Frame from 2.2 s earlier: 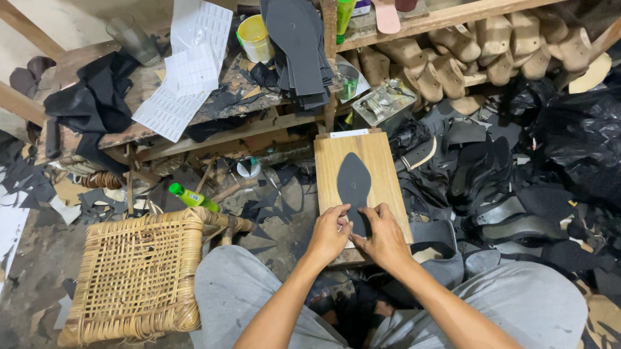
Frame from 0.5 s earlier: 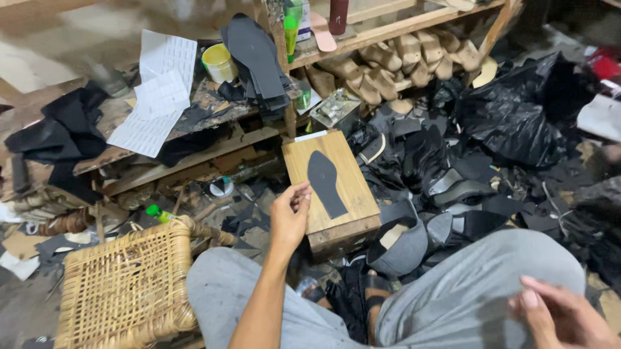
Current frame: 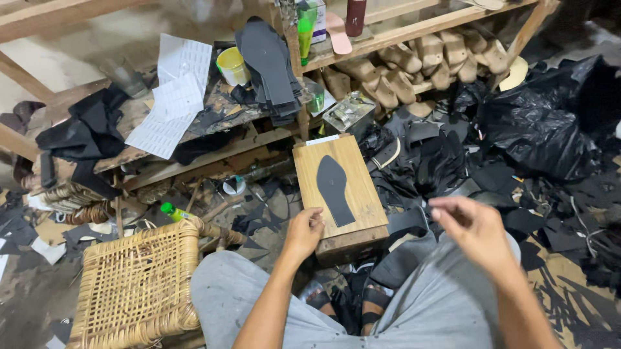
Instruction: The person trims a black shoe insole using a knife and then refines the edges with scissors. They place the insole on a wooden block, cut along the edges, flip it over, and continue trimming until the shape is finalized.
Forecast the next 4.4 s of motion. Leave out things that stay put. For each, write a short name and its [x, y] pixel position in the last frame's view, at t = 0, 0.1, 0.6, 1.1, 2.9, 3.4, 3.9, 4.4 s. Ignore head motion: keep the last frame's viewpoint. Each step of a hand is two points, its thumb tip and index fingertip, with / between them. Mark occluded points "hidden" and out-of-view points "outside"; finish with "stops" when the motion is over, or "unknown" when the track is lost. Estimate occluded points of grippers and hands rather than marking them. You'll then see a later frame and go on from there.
gray and blue baseball cap: [406, 246] [406, 246] [432, 212] [454, 154] [428, 14] stops
knife with dark handle: hidden hidden hidden hidden [371, 146] [387, 146] [408, 146] [354, 190]
curved dark knife sheath with pale edge: [386, 152] [386, 152] [386, 152] [386, 152] [386, 152] [386, 152] [413, 136] [341, 176]
left hand: [322, 221]/[320, 208] [326, 218]/[325, 205] [341, 211]/[343, 198] [432, 161]/[431, 150] unknown
right hand: [435, 213]/[433, 201] [441, 191]/[434, 177] [454, 205]/[445, 194] [486, 155]/[492, 138] [411, 81]/[413, 90] [359, 151]/[393, 140] [405, 143]/[404, 143] [354, 204]/[364, 183]

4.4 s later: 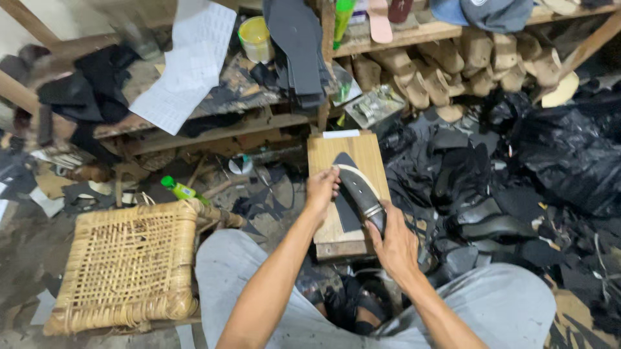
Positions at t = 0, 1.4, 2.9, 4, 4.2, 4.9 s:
black shoe insole: [346, 199] [351, 191] [361, 186] [357, 180] stops
knife with dark handle: [372, 210] [389, 198] [387, 199] [381, 206] stops
curved dark knife sheath with pale edge: [357, 186] [312, 154] stops
left hand: [339, 163]/[342, 174] [352, 191]/[333, 164] [373, 216]/[360, 188] [368, 199]/[351, 179] [372, 202]/[351, 178] [372, 208]/[352, 182]
right hand: [368, 223]/[383, 201] [386, 205]/[387, 204] [389, 214]/[395, 197] [385, 227]/[386, 207] stops

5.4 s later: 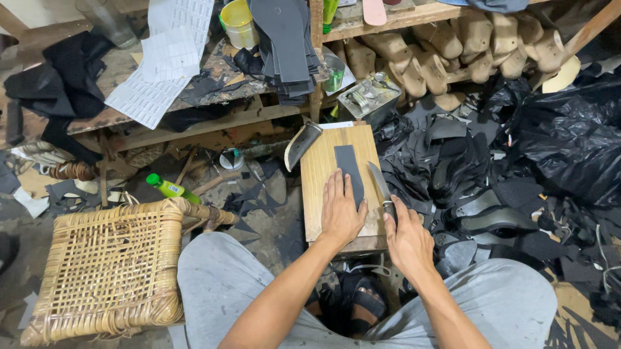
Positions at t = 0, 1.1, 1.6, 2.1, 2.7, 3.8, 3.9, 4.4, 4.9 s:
black shoe insole: [350, 174] [347, 172] [346, 171] [346, 171] [344, 170] [343, 166] stops
knife with dark handle: [385, 196] [371, 204] [371, 201] [370, 198] [367, 194] [361, 187] stops
right hand: [388, 217]/[396, 197] [374, 225]/[377, 204] [372, 221]/[375, 203] [371, 217]/[374, 199] [365, 214]/[370, 196] [361, 207]/[366, 189] [362, 208]/[368, 189] stops

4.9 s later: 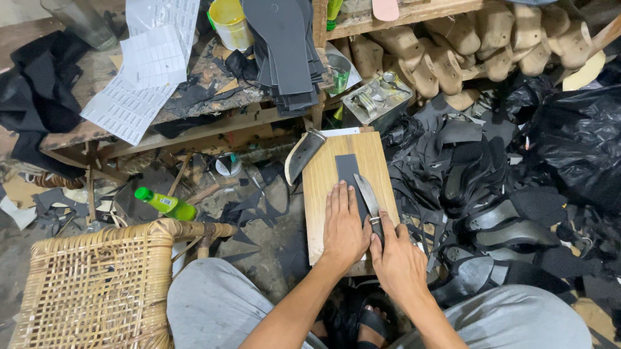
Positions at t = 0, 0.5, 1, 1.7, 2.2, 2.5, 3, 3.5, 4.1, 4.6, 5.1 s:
knife with dark handle: [372, 207] [372, 206] [376, 207] [375, 205] [374, 202] [371, 200] [370, 197] [368, 194] [368, 193] [366, 190] [364, 188]
right hand: [374, 237]/[384, 211] [374, 235]/[379, 211] [376, 231]/[381, 210] [372, 227]/[380, 208] [370, 225]/[378, 205] [368, 223]/[376, 203] [367, 219]/[374, 200] [365, 214]/[372, 195] [366, 213]/[372, 195] [364, 209]/[372, 191] [362, 206]/[369, 187]

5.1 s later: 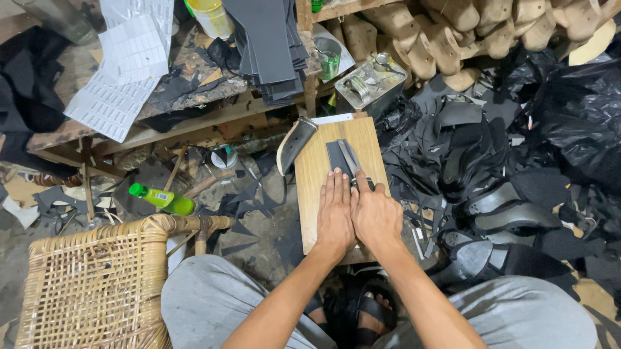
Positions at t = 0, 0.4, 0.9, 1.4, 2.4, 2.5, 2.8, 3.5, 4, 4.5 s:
black shoe insole: [339, 164] [341, 166] [342, 175] [372, 186] [348, 175] [346, 174] [346, 171] stops
knife with dark handle: [355, 173] [357, 160] [378, 165] [408, 139] [374, 210] [373, 212] [373, 211] [370, 204] [367, 200] [364, 193]
left hand: [355, 204]/[349, 177] [359, 214]/[346, 177] [357, 202]/[331, 168] [383, 219]/[370, 171] [366, 206]/[340, 175] [365, 207]/[339, 174] [365, 206]/[339, 174] [365, 206]/[341, 176] [362, 204]/[341, 176] [360, 202]/[343, 177]
right hand: [353, 191]/[360, 172] [353, 175]/[360, 161] [371, 182]/[373, 179] [380, 167]/[396, 145] [380, 238]/[388, 213] [377, 239]/[385, 214] [374, 234]/[380, 211] [368, 226]/[376, 204] [365, 220]/[373, 199] [360, 210]/[368, 190]

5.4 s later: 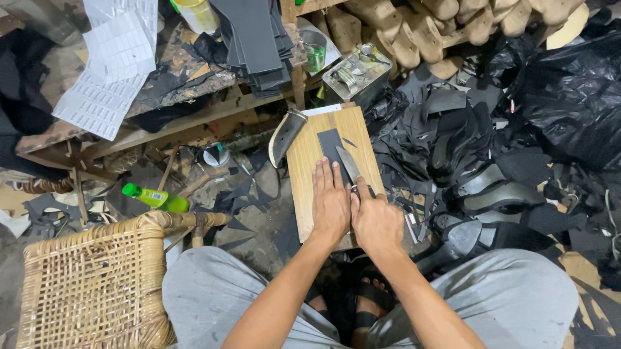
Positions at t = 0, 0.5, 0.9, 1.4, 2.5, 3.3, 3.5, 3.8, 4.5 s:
knife with dark handle: [355, 178] [350, 158] [355, 175] [353, 172] [353, 171] [349, 165] stops
right hand: [353, 197]/[361, 177] [347, 176]/[355, 158] [354, 193]/[362, 174] [349, 190]/[359, 171] [348, 188]/[355, 168] [345, 184]/[354, 164] stops

